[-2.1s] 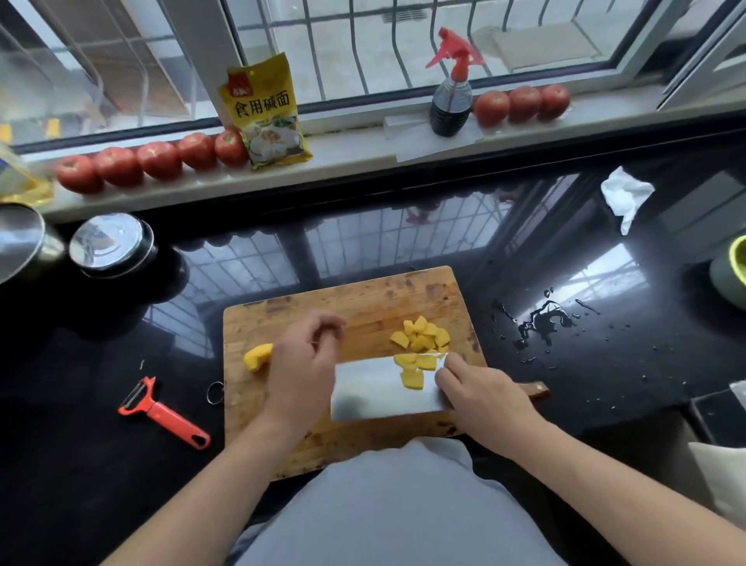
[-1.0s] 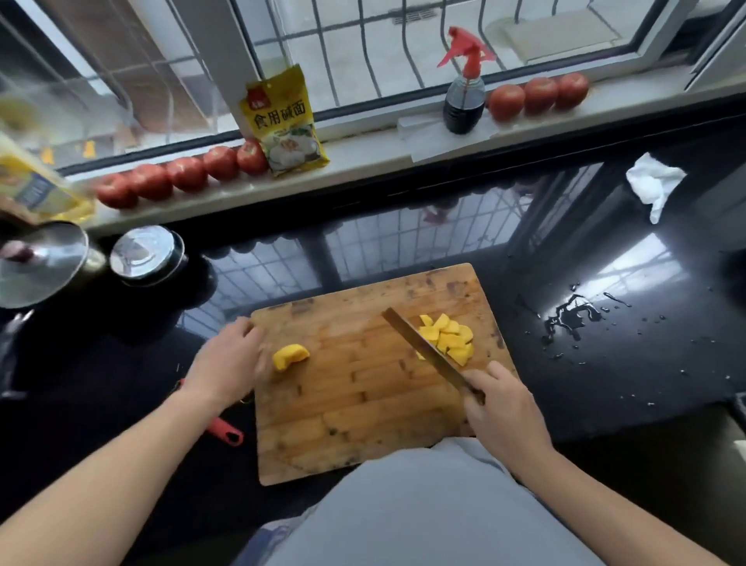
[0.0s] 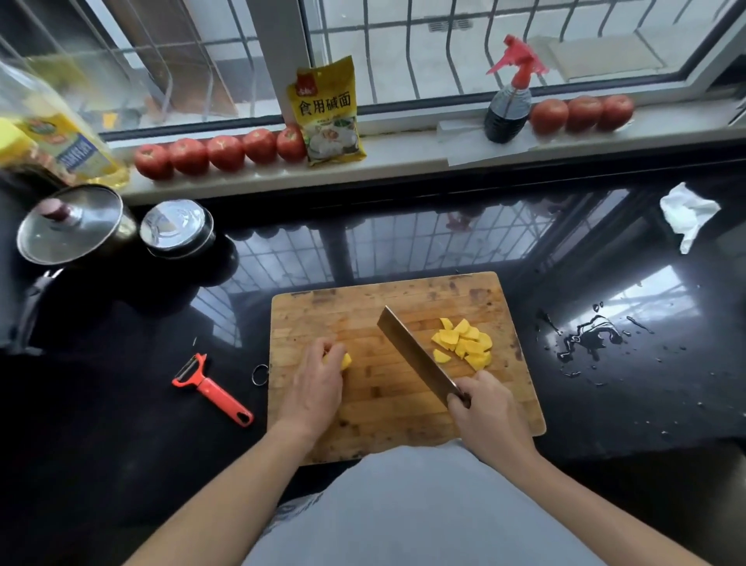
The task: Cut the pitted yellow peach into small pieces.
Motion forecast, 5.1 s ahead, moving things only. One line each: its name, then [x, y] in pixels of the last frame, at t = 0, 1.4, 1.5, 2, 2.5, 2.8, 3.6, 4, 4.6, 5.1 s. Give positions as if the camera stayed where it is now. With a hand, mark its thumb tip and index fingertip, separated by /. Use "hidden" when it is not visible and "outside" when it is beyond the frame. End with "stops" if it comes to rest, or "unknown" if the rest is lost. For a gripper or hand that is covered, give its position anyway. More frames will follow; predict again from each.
steel cleaver with wooden handle: [417, 354] [333, 383] [325, 372] [404, 349] [449, 352] [437, 360] [399, 388] [432, 384] [436, 379] [413, 352]
yellow peach chunk: [342, 361] [335, 381] [336, 383] [317, 370] stops
yellow peach chunk: hidden hidden hidden [357, 374] [365, 377] [372, 387] [374, 397] [408, 377] stops
left hand: [339, 370]/[343, 356] [333, 381]/[327, 382] [331, 383]/[327, 382] [312, 357]/[310, 347] [357, 376]/[360, 371] [380, 381]/[372, 381] [371, 396]/[365, 390] [413, 374]/[409, 368] [410, 375]/[402, 368] [410, 380]/[409, 374]
right hand: [448, 386]/[443, 394] [393, 423]/[382, 424] [383, 414]/[370, 416] [430, 386]/[432, 395] [473, 389]/[482, 408] [462, 397]/[466, 408] [430, 419]/[436, 425] [460, 424]/[466, 431] [473, 420]/[479, 430] [443, 390]/[448, 399]

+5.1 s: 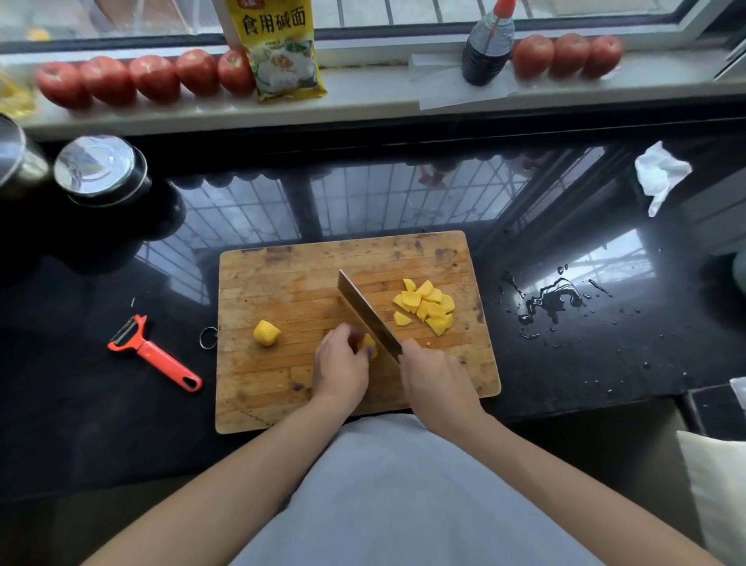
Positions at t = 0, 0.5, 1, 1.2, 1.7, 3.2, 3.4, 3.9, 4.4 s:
steel cleaver with wooden handle: [369, 315] [386, 338] [388, 344] [386, 345] [410, 314] [387, 346] [385, 350] [397, 310] [378, 347]
left hand: [368, 343]/[367, 337] [362, 341]/[360, 336] [363, 341]/[362, 339] [361, 342]/[363, 339] [365, 340]/[366, 328] [366, 357]/[382, 369] [364, 359]/[380, 373] stops
right hand: [399, 354]/[403, 363] [419, 377]/[429, 387] [426, 385]/[432, 396] [425, 386]/[427, 395] [435, 355]/[440, 366] [426, 388]/[431, 396] [429, 393]/[430, 400] [429, 354]/[428, 361] [417, 387]/[423, 395]

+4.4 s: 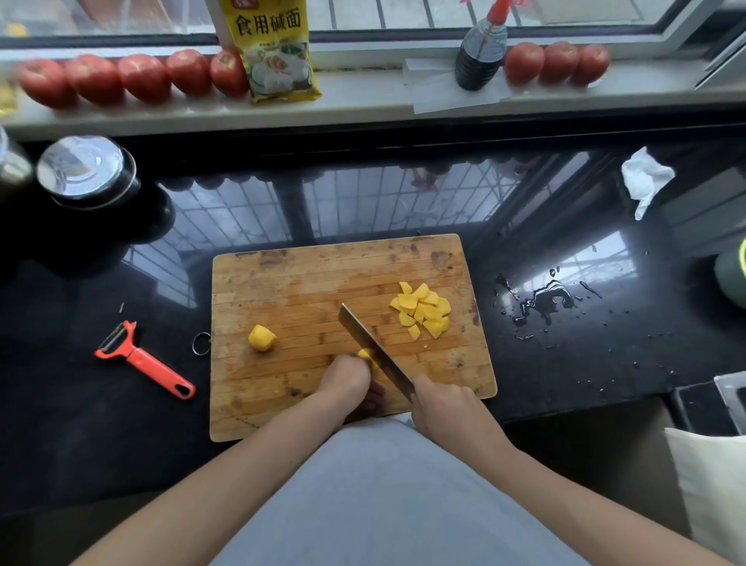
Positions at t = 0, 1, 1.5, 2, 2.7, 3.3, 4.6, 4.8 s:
steel cleaver with wooden handle: [378, 351] [377, 351] [385, 366] [371, 314] [375, 352] [368, 351] [362, 325] [377, 312]
yellow peach chunk: [365, 356] [366, 356] [364, 356] [365, 358] [365, 357] [361, 355] [366, 351] [368, 338]
left hand: [362, 362]/[377, 383] [360, 364]/[378, 369] [361, 366]/[381, 367] [364, 364]/[380, 376] [365, 368]/[384, 375] [367, 356]/[383, 373] [343, 342]/[352, 346] [354, 339]/[357, 326]
right hand: [417, 391]/[423, 399] [417, 394]/[421, 400] [437, 413]/[433, 418] [400, 355]/[403, 365] [413, 395]/[416, 402] [414, 394]/[412, 399] [395, 348]/[396, 353] [408, 344]/[414, 356]

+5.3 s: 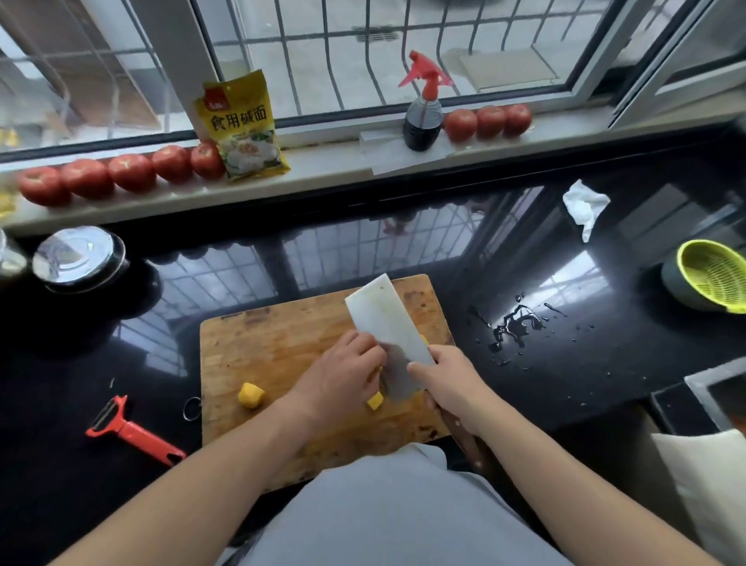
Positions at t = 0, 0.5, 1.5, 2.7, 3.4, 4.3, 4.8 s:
steel cleaver with wooden handle: [389, 335] [378, 371] [379, 400] [369, 422] [382, 410] [374, 356] [358, 371]
yellow peach chunk: [251, 396] [251, 396] [251, 396] [251, 396] [251, 396] [306, 404] [307, 407]
left hand: [381, 370]/[383, 363] [266, 335]/[279, 327] [384, 399]/[396, 379] [372, 387]/[417, 373] [309, 384]/[350, 367] [315, 406]/[305, 382] [311, 401]/[299, 425]
right hand: [415, 364]/[406, 366] [440, 387]/[432, 390] [437, 408]/[432, 417] [424, 417]/[420, 426] [456, 421]/[443, 431] [409, 384]/[401, 385] [391, 402]/[388, 399]

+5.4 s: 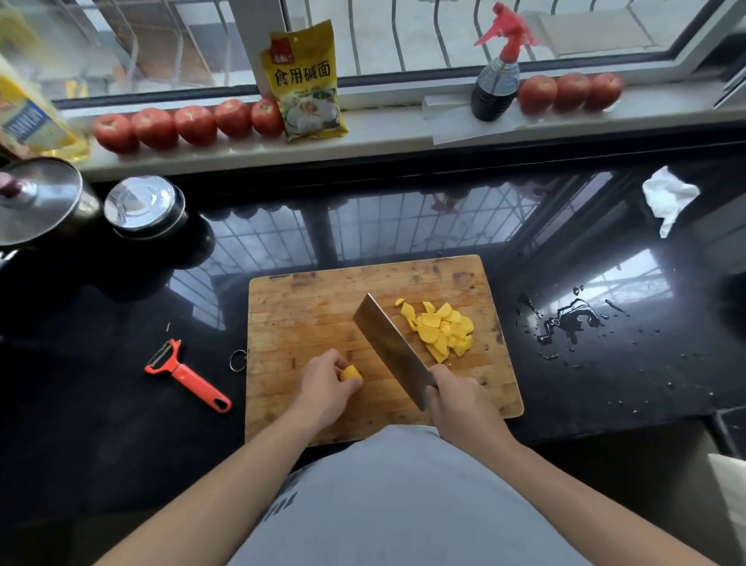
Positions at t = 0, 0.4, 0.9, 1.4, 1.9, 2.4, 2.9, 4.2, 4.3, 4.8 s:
steel cleaver with wooden handle: [395, 350] [384, 361] [403, 355] [407, 365] [407, 377] [387, 349] [402, 373] [379, 348] [396, 346] [399, 376]
yellow peach chunk: [350, 375] [366, 376] [375, 384] [391, 383] stops
left hand: [362, 376]/[351, 370] [373, 378]/[359, 376] [372, 372]/[364, 384] [396, 386]/[400, 398] [392, 378]/[390, 388] [390, 378]/[392, 388] [392, 374]/[386, 382] [392, 376]/[393, 385] [391, 372]/[394, 386] [391, 380]/[388, 384]
right hand: [427, 384]/[422, 381] [426, 398]/[426, 400] [438, 390]/[442, 398] [453, 407]/[454, 413] [472, 454]/[463, 439] [431, 396]/[422, 390] [453, 417]/[437, 405] [421, 390]/[414, 388] [435, 392]/[430, 391] [453, 420]/[440, 412]

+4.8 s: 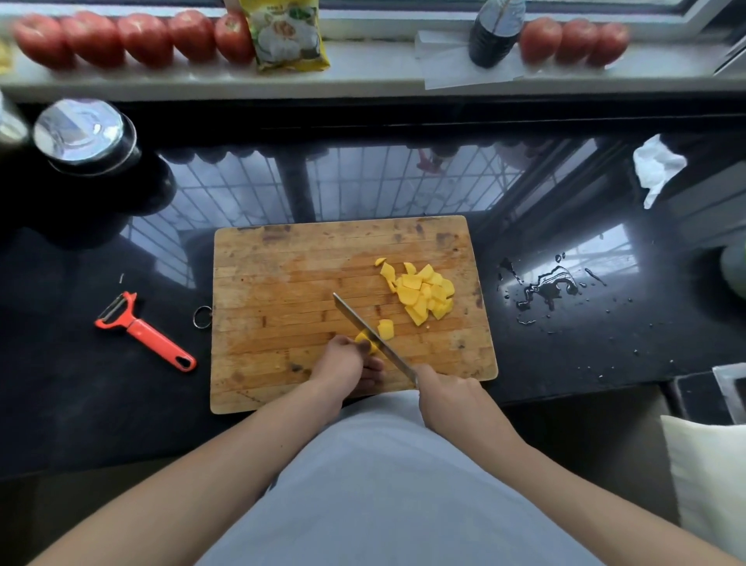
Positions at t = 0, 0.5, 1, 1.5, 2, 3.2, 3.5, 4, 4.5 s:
steel cleaver with wooden handle: [375, 338] [359, 325] [374, 330] [376, 338] [351, 315] [377, 335] [369, 329] [363, 323] [345, 307]
left hand: [367, 342]/[363, 346] [368, 347]/[369, 347] [360, 352]/[360, 349] [360, 340]/[364, 350] [365, 340]/[366, 335] [368, 333]/[370, 346] [372, 333]/[367, 346] [374, 330]/[370, 337] [369, 324]/[369, 327]
right hand: [429, 384]/[416, 375] [416, 377]/[402, 377] [434, 408]/[425, 392] [445, 429]/[432, 408] [399, 362]/[395, 367] [433, 380]/[427, 384] [438, 418]/[427, 399] [411, 366]/[407, 372] [405, 373]/[398, 370]

